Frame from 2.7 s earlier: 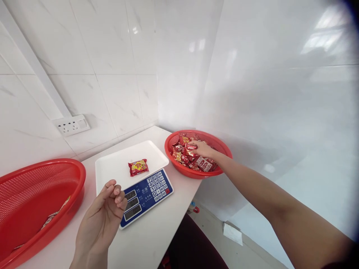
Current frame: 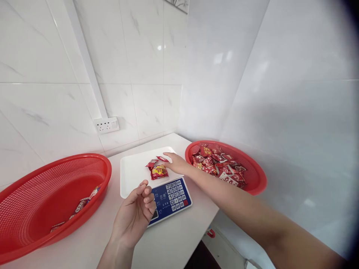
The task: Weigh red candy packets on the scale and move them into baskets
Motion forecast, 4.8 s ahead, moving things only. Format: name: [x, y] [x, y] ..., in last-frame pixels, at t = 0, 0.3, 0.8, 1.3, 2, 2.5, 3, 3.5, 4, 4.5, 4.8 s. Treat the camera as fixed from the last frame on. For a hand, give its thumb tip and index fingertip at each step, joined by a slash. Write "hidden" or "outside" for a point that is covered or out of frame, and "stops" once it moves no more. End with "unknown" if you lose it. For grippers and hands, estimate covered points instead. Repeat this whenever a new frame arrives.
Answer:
small dark red candy packet: hidden hidden hidden hidden hidden hidden [218, 151] [176, 157] [173, 169] stops
red and white numbered packet: [230, 180] [230, 180] hidden hidden hidden hidden [228, 170] [190, 173] [191, 168] [234, 169] [221, 166]
right hand: [164, 163]/[163, 153] [208, 161]/[204, 156] [217, 185]/[210, 177] [217, 185]/[207, 178] [216, 181]/[209, 179] [219, 167]/[217, 169] [218, 155]/[222, 160] [178, 159]/[180, 162] [180, 155]/[178, 152] [226, 154]/[225, 156] [213, 150]/[210, 150]

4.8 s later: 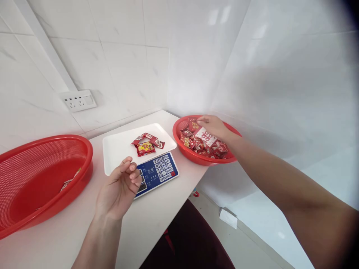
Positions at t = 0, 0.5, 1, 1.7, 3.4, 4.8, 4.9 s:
red and white numbered packet: [205, 137] [147, 160] [160, 150] [154, 138] stops
left hand: [133, 165]/[131, 160] [144, 162]/[147, 159] [127, 158]/[127, 154] [116, 158]/[116, 154] [126, 160]/[124, 155] [116, 160]/[112, 156] [115, 160]/[112, 157]
right hand: [199, 122]/[196, 123] [146, 155]/[142, 142] [165, 153]/[164, 153] [156, 142]/[152, 138] [197, 148]/[200, 149] [205, 133]/[207, 132] unknown

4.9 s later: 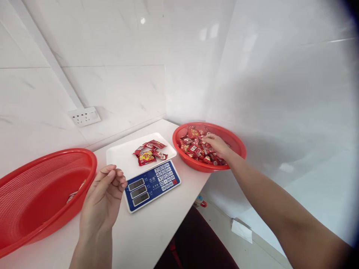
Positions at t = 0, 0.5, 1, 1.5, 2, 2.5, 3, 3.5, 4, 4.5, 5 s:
red plastic basket: [43, 197] [43, 197] [43, 197] [43, 197] [43, 197] [43, 197] [43, 197] [43, 197] [17, 205] outside hidden
left hand: [117, 170]/[114, 168] [108, 171]/[108, 169] [127, 171]/[128, 169] [124, 198]/[125, 193] [77, 225]/[65, 208] [81, 214]/[73, 199] [150, 179]/[146, 163] outside outside outside outside

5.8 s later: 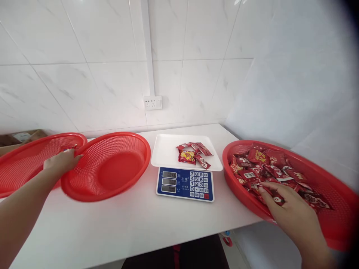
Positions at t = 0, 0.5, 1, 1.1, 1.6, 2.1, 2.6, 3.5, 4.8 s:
red and yellow candy packet: [187, 156] [187, 156] [187, 156] [189, 157] [170, 143] [155, 154] [138, 166] stops
red candy packet with white label: [185, 148] [185, 148] [185, 148] [185, 148] [169, 139] [153, 147] [133, 158] stops
small dark red candy packet: [203, 162] [203, 162] [203, 162] [203, 162] [203, 162] [203, 162] [191, 152] hidden hidden
red and white numbered packet: [202, 149] [202, 149] [202, 149] [202, 149] [202, 149] [202, 149] [202, 149] [203, 150] [137, 157]
red plastic basket: [107, 167] [114, 157] stops
left hand: [84, 152]/[76, 151] [88, 151]/[81, 150] [189, 164]/[187, 148] [197, 168]/[195, 150] [177, 149]/[171, 138] [173, 148]/[175, 143] [190, 154]/[194, 155] [205, 147]/[202, 142] unknown

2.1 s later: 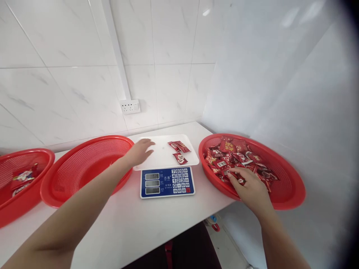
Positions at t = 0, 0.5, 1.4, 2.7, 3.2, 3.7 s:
red and yellow candy packet: [124, 161] [96, 177] stops
red candy packet with white label: [126, 155] [108, 166] stops
small dark red candy packet: [180, 158] [169, 151] hidden hidden hidden [82, 188]
red and white numbered packet: [179, 146] [179, 146] [182, 147] [118, 163] stops
left hand: [152, 150]/[155, 144] [169, 153]/[173, 154] [183, 145]/[180, 141] unknown

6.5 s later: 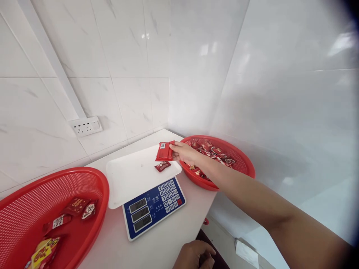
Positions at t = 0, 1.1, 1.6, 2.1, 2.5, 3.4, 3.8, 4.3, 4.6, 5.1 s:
red plastic basket: [50, 223] [11, 261] [17, 235] [72, 203] stops
red packet with barcode: [165, 151] [147, 170] stops
slim red and white candy packet: hidden hidden hidden hidden hidden hidden [213, 156] [215, 151] [199, 148] [160, 150]
right hand: [170, 145]/[164, 146] [82, 268]/[76, 237] [64, 259]/[58, 243] [115, 230]/[107, 206] [216, 184]/[208, 179] [212, 186]/[205, 182] [212, 162]/[209, 157] [211, 153]/[209, 148] [194, 149]/[194, 147] [157, 152]/[156, 149]

